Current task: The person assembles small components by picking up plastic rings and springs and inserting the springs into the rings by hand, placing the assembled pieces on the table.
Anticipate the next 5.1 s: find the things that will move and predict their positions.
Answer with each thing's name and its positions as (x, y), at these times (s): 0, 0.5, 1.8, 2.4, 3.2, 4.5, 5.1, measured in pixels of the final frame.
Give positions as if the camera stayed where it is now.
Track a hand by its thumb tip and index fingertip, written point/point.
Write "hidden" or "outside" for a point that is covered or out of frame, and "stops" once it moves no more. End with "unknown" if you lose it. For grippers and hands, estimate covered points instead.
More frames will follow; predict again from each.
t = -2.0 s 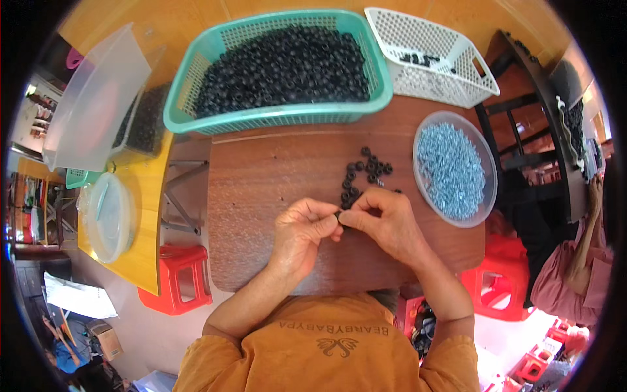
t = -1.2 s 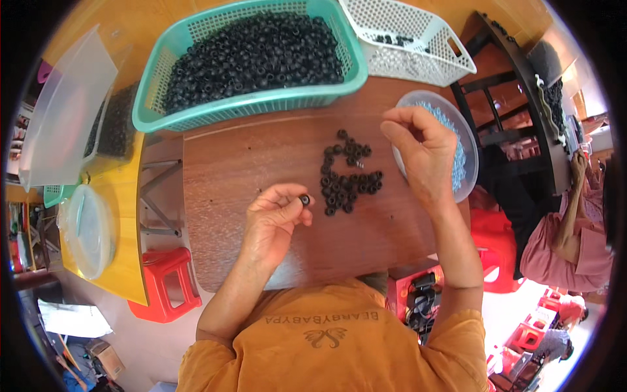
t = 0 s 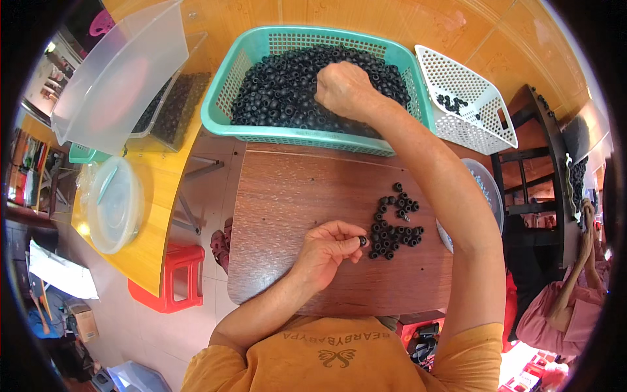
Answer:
black plastic ring: (362, 241) (361, 241) (377, 255) (377, 253) (380, 254) (378, 262) (378, 268)
left hand: (356, 242)/(359, 234) (352, 241)/(356, 234) (371, 256)/(370, 247) (368, 254)/(368, 246) (370, 255)/(370, 249) (372, 264)/(371, 257) (371, 269)/(372, 247)
right hand: (325, 95)/(330, 95) (402, 224)/(405, 215) (388, 257)/(386, 251) (387, 257)/(391, 249) (391, 258)/(394, 251) (388, 264)/(391, 259) (386, 271)/(387, 267)

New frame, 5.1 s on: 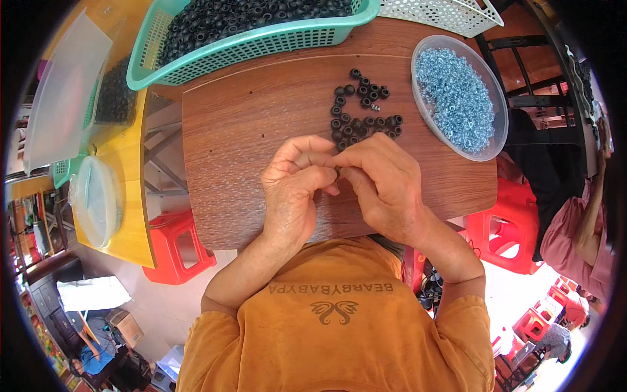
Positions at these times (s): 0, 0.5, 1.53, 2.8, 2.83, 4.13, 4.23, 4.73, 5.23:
black plastic ring: (337, 171) (336, 166) (336, 159) outside outside hidden hidden hidden hidden
small metal spring: (375, 107) (375, 107) (375, 107) (375, 107) (375, 107) (346, 141) (346, 141) (347, 151) (343, 151)
small black plastic plug: hidden hidden (337, 158) outside outside hidden hidden hidden hidden
left hand: (331, 175)/(325, 147) (324, 162)/(315, 137) (325, 161)/(320, 142) (322, 147)/(324, 136) (323, 145)/(325, 135) (341, 134)/(338, 123) (338, 135)/(334, 124) (338, 135)/(339, 132) (342, 159)/(332, 132)
right hand: (351, 174)/(345, 167) (350, 173)/(343, 153) (340, 174)/(344, 150) outside outside (354, 149)/(361, 140) (355, 151)/(359, 140) (351, 160)/(358, 153) (353, 155)/(350, 155)

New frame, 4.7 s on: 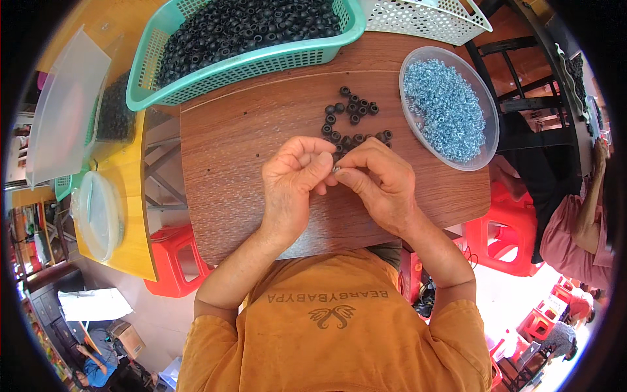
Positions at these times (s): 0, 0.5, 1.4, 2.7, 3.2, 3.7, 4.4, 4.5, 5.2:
small metal spring: (336, 170) (333, 169) (323, 175) (316, 176) (316, 171) (319, 164) (323, 159) (323, 159) (362, 157)
small metal spring: hidden hidden hidden hidden hidden hidden (319, 154) (319, 154) (348, 125)
left hand: (327, 155)/(329, 151) (331, 178)/(321, 152) (314, 168)/(318, 157) (310, 179)/(305, 163) (308, 165)/(307, 152) (309, 164)/(304, 151) (313, 154)/(307, 143) (312, 153)/(308, 142) (339, 131)/(345, 119)
right hand: (340, 178)/(346, 171) (342, 173)/(340, 173) (333, 174)/(328, 179) (323, 184)/(325, 183) (323, 181)/(327, 175) (328, 181)/(330, 169) (330, 169)/(333, 160) (329, 170)/(334, 161) (371, 162)/(371, 154)

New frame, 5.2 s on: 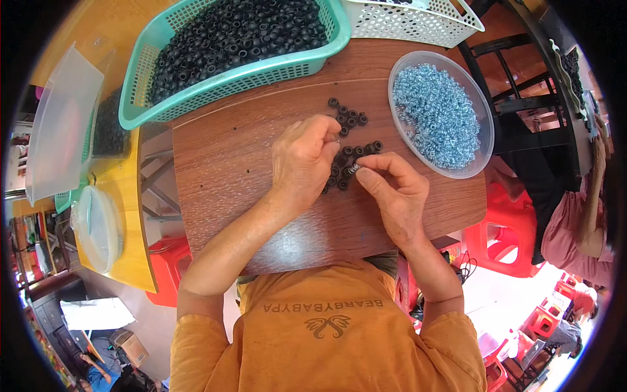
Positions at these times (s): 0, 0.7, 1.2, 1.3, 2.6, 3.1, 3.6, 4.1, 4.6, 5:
small metal spring: (352, 170) (338, 174) (333, 178) (334, 179) (348, 171) (357, 162) (343, 172) (335, 178) (358, 174) (359, 181)
small metal spring: hidden hidden hidden hidden (329, 152) (328, 145) (327, 138) stops
left hand: (328, 144)/(334, 131) (334, 183)/(334, 166) (324, 174)/(322, 161) (324, 172)/(323, 160) (326, 161)/(323, 147) (335, 154)/(342, 139) (335, 175)/(328, 152) (330, 179)/(324, 161) (300, 191)/(295, 178) (324, 202)/(326, 191)
right hand: (361, 175)/(361, 166) (343, 180)/(344, 173) (337, 187)/(343, 177) (338, 188)/(345, 178) (352, 179)/(356, 168) (361, 170)/(363, 163) (353, 179)/(351, 171) (342, 185)/(343, 182) (366, 182)/(365, 178) (369, 187)/(368, 185)

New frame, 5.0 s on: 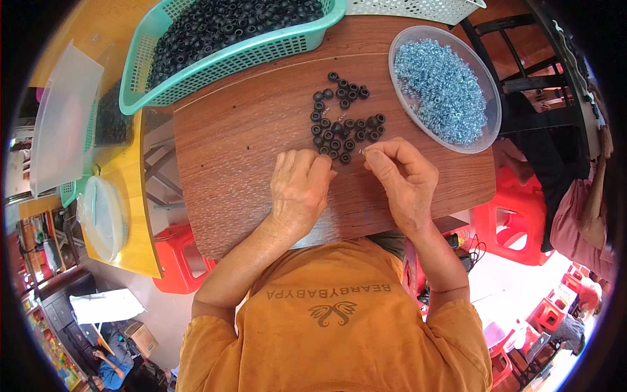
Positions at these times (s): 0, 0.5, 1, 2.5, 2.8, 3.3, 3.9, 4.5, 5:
black plastic ring: (319, 166) (311, 172) (314, 169) (325, 173) (331, 170) (331, 179) (318, 169) (316, 164) (316, 163)
small metal spring: (362, 152) (339, 165) (318, 171) hidden hidden hidden (318, 169) (316, 164) (316, 163)
left hand: (327, 177)/(328, 164) (299, 172)/(308, 163) (300, 168)/(305, 164) (318, 179)/(306, 169) (323, 176)/(314, 164) (330, 187)/(322, 172) (310, 172)/(310, 157) (309, 165)/(309, 153) (308, 165)/(308, 153)
right hand: (372, 158)/(371, 157) (350, 170)/(351, 169) (327, 180)/(332, 175) (332, 183)/(337, 172) (338, 179)/(343, 171) (338, 183)/(341, 172) (280, 3)/outside (271, 15)/(268, 5) (274, 6)/(275, 3)

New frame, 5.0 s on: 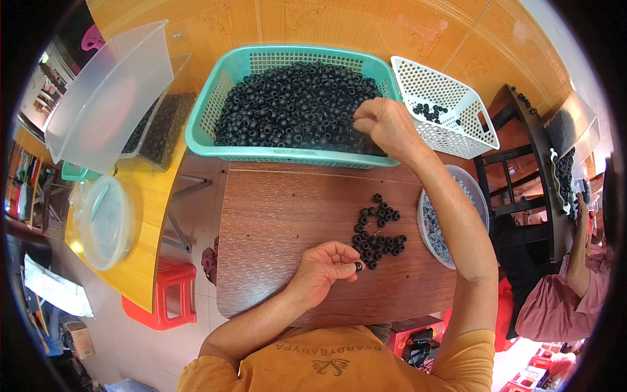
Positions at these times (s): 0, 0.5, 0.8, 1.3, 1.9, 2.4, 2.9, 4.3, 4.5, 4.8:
small black plastic plug: hidden hidden hidden hidden hidden hidden (377, 234) (366, 274) stops
right hand: (360, 127)/(360, 122) (310, 105)/(309, 97) (298, 113)/(297, 106) (305, 109)/(304, 107) (347, 94)/(344, 91) (340, 99)/(343, 98) (380, 226)/(373, 230) (368, 279)/(371, 270) stops

